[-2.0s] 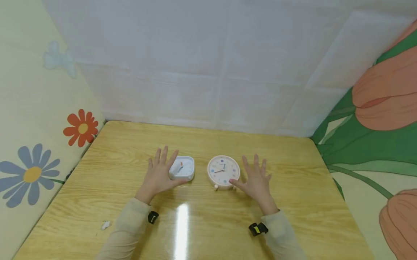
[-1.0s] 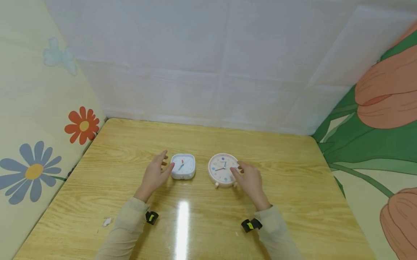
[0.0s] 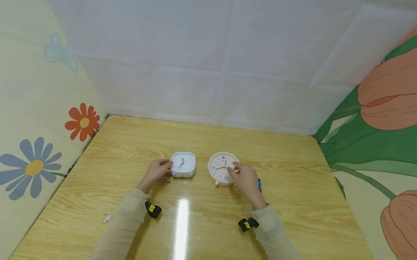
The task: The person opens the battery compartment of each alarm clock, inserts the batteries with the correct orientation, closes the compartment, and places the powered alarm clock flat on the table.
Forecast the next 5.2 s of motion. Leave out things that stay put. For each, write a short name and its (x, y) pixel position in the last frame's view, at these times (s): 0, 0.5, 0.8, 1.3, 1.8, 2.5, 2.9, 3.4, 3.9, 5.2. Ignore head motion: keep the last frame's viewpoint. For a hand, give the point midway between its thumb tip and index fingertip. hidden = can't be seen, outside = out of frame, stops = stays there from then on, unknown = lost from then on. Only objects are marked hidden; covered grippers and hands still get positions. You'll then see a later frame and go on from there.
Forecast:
right hand: (232, 167) (222, 166) (213, 165) (205, 163) (195, 163) (192, 162) (190, 162) (190, 162) (190, 161) (188, 158)

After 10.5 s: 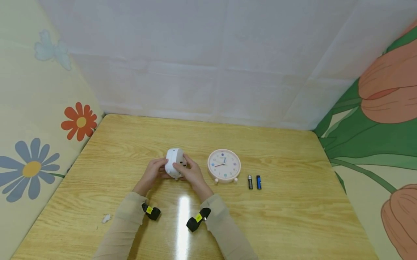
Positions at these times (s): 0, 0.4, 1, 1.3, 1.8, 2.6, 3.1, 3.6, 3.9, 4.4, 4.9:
left hand: (171, 161) (169, 162) (166, 159) (164, 156) (163, 158) (164, 160) stops
right hand: (179, 159) (179, 159) (179, 161) (180, 162) (182, 164) (185, 165) (186, 165) (186, 166) (186, 166) (178, 171) (175, 171)

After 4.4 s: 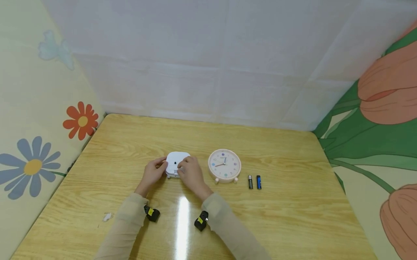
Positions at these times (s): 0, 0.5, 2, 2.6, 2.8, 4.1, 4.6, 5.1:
white battery cover: (174, 172) hidden hidden (175, 172) (175, 172) (177, 165) (179, 164) (183, 168)

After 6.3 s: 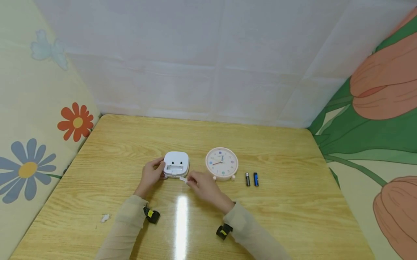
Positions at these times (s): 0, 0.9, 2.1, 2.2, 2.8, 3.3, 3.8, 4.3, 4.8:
white battery cover: (185, 180) (188, 193) (189, 194) stops
right hand: (187, 184) (190, 198) (192, 199) (192, 199) (191, 200) (192, 195) (205, 180) (218, 175) (230, 171)

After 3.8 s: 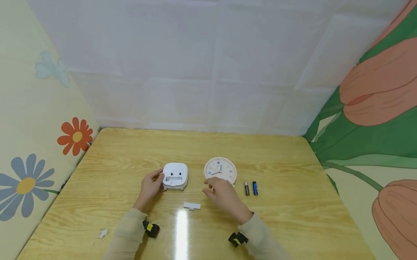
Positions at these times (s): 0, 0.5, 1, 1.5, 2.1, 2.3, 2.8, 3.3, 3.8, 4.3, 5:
right hand: (205, 189) (217, 183) (229, 179) (238, 177) (250, 177) (253, 178) (257, 182) (257, 185) (256, 186) (256, 186) (256, 181)

